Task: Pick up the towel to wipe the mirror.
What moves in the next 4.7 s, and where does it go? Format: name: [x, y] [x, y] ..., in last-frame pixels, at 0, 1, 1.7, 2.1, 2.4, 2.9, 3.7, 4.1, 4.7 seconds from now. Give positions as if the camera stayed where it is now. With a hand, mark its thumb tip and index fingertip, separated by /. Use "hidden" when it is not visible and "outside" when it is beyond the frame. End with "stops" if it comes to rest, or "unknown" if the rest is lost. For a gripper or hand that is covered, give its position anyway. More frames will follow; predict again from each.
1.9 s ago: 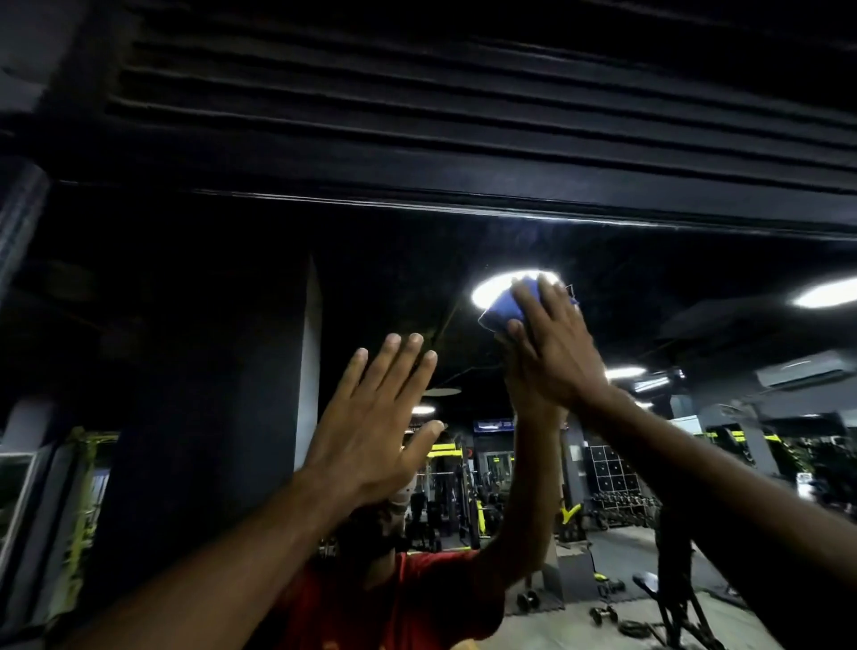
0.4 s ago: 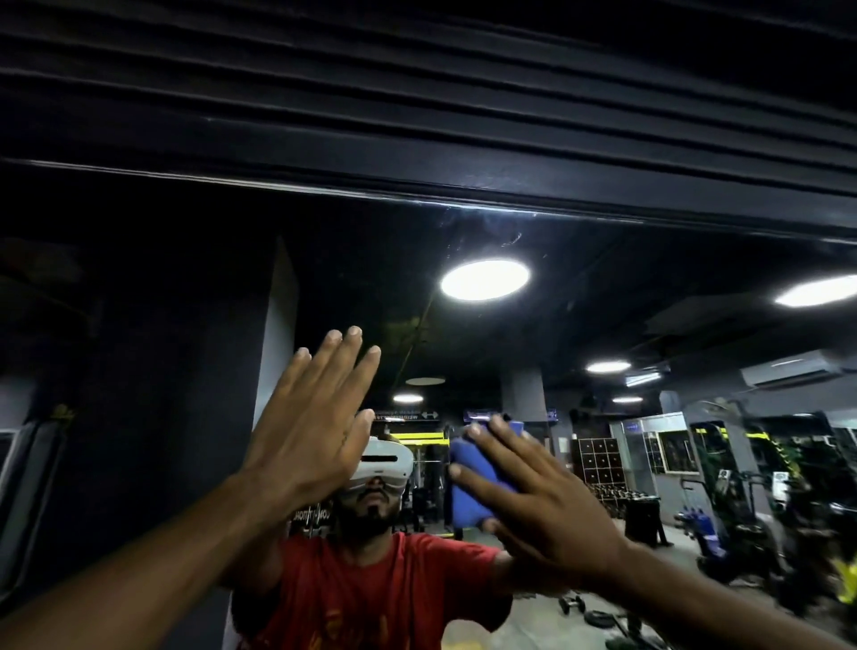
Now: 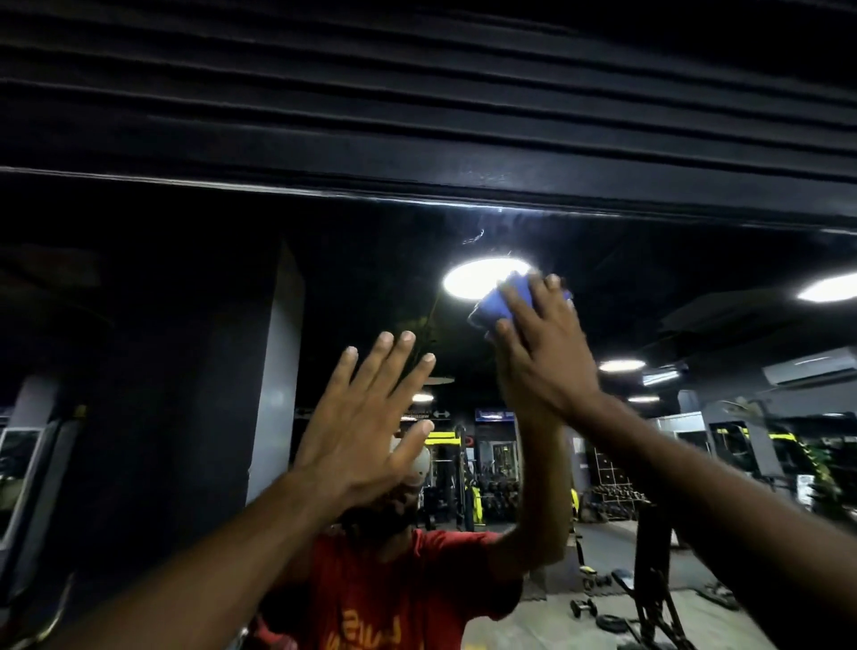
blue towel: [517, 306] [644, 403] [734, 359] [763, 478] [809, 327] [848, 387] outside outside outside
left hand: [429, 418]/[424, 347] [599, 419]/[582, 346] [694, 434]/[668, 363] [685, 431]/[669, 367] [755, 413]/[727, 354] [805, 420]/[781, 362] outside/[840, 365] outside outside
right hand: [501, 320]/[504, 280] [643, 430]/[613, 385] [739, 378]/[711, 338] [767, 515]/[733, 463] [807, 341]/[793, 306] [851, 411]/[824, 369] outside outside outside

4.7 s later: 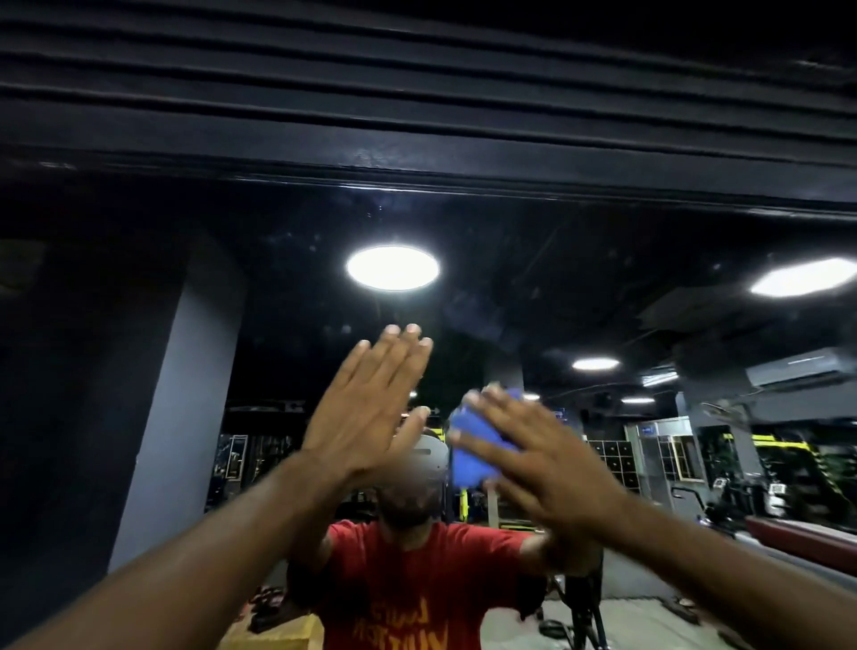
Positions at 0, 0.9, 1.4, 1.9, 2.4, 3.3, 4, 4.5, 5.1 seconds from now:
blue towel: [482, 440] [625, 319] [662, 359] [725, 437] [774, 417] outside outside outside outside
left hand: [422, 410]/[422, 342] [529, 401]/[523, 338] [626, 394]/[613, 331] [662, 396]/[654, 332] [693, 395]/[680, 334] outside/[825, 324] outside outside outside
right hand: [483, 473]/[458, 426] [623, 337]/[615, 299] [664, 379]/[638, 338] [732, 469]/[698, 422] [771, 446]/[750, 396] outside outside outside outside

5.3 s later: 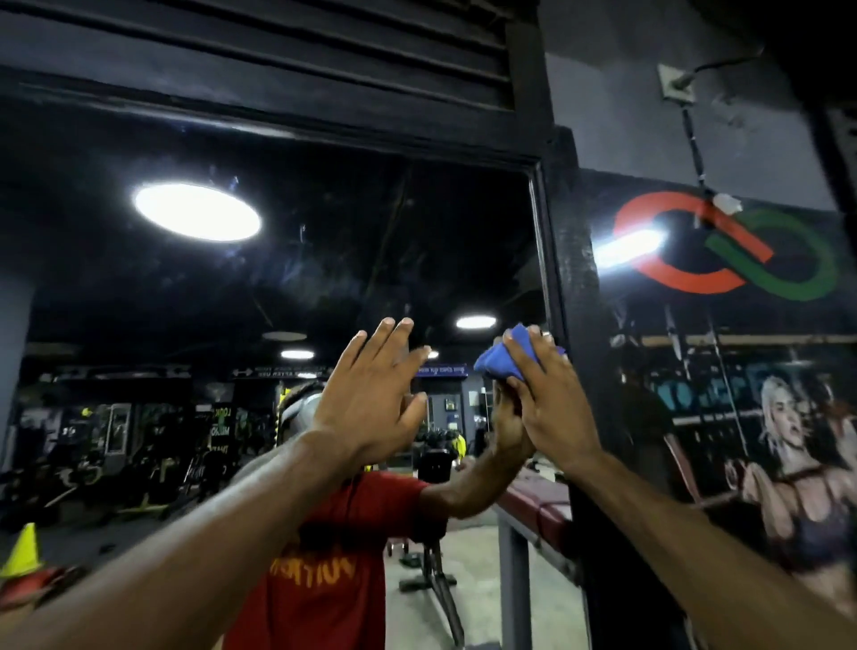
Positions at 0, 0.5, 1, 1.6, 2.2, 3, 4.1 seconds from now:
blue towel: [512, 355] outside hidden outside [549, 352] [518, 357] [427, 332]
left hand: [424, 391]/[429, 339] outside unknown
right hand: [512, 376]/[510, 338] outside unknown

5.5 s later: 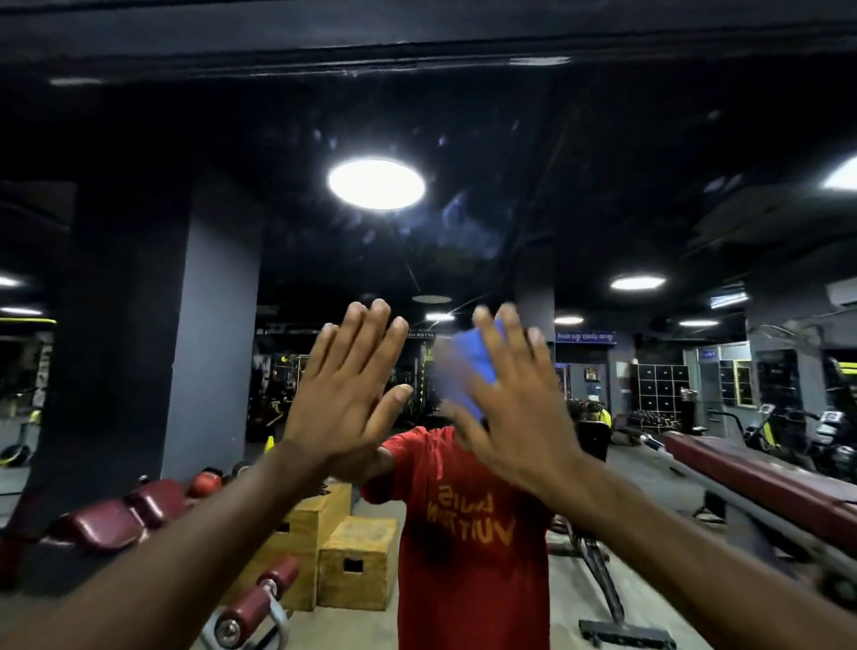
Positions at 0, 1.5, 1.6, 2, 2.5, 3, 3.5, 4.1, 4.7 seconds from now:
blue towel: [471, 369] [283, 439] [319, 371] [212, 365] [224, 282] [170, 341] [55, 432] outside outside
left hand: [398, 386]/[392, 320] [206, 391]/[210, 329] [165, 382]/[163, 319] [134, 385]/[135, 325] [82, 385]/[90, 327] [12, 401]/[10, 342] outside outside outside
right hand: [443, 398]/[446, 335] [271, 475]/[257, 421] [301, 391]/[301, 340] [188, 394]/[191, 339] [200, 295]/[216, 248] [153, 358]/[160, 309] [37, 462]/[43, 409] outside outside

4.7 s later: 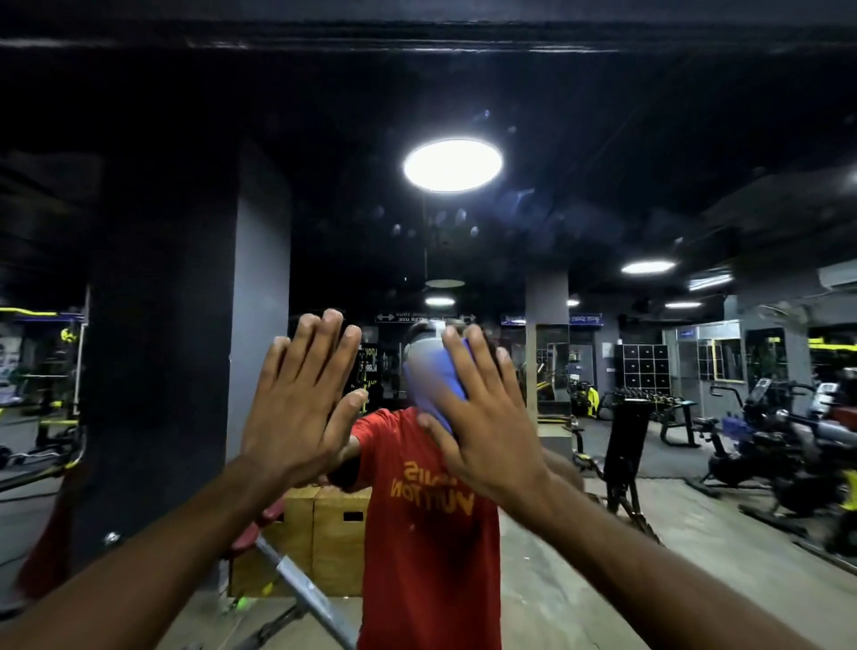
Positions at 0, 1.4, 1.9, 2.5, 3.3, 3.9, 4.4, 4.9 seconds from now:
blue towel: [442, 379] [282, 402] [246, 288] [206, 265] [45, 308] [5, 278] outside outside
left hand: [355, 391]/[346, 330] [203, 388]/[195, 323] [123, 391]/[120, 329] [42, 375]/[28, 309] outside outside outside outside
right hand: [425, 409]/[423, 354] [260, 433]/[263, 374] [217, 306]/[237, 254] [169, 281]/[200, 229] [17, 327]/[40, 272] outside/[4, 241] outside outside

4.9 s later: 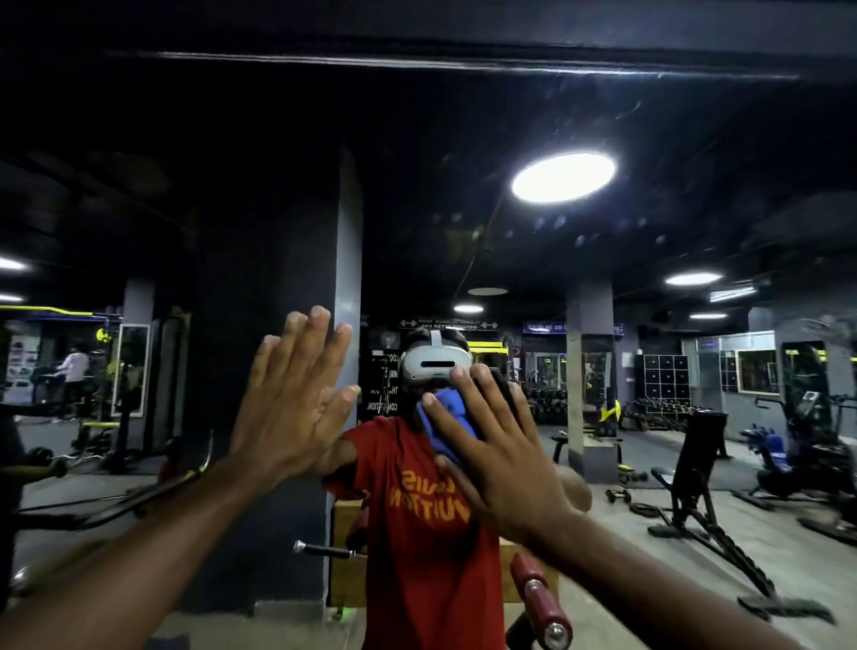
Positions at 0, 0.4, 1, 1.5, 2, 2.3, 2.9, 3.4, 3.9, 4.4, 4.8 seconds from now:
blue towel: [457, 421] [447, 289] [404, 299] [282, 413] [171, 397] [193, 343] [95, 350] outside outside [115, 363] [86, 544]
left hand: [348, 389]/[337, 325] [278, 383]/[268, 318] [161, 390]/[154, 327] [146, 387]/[136, 323] [96, 392]/[94, 326] [6, 388]/[1, 319] outside outside outside outside outside/[12, 418]
right hand: [440, 450]/[434, 393] [415, 302]/[436, 254] [371, 305]/[401, 261] [267, 447]/[266, 387] [147, 427]/[156, 367] [171, 366]/[193, 307] [69, 375]/[100, 321] outside outside [96, 389]/[118, 337] [80, 582]/[53, 533]

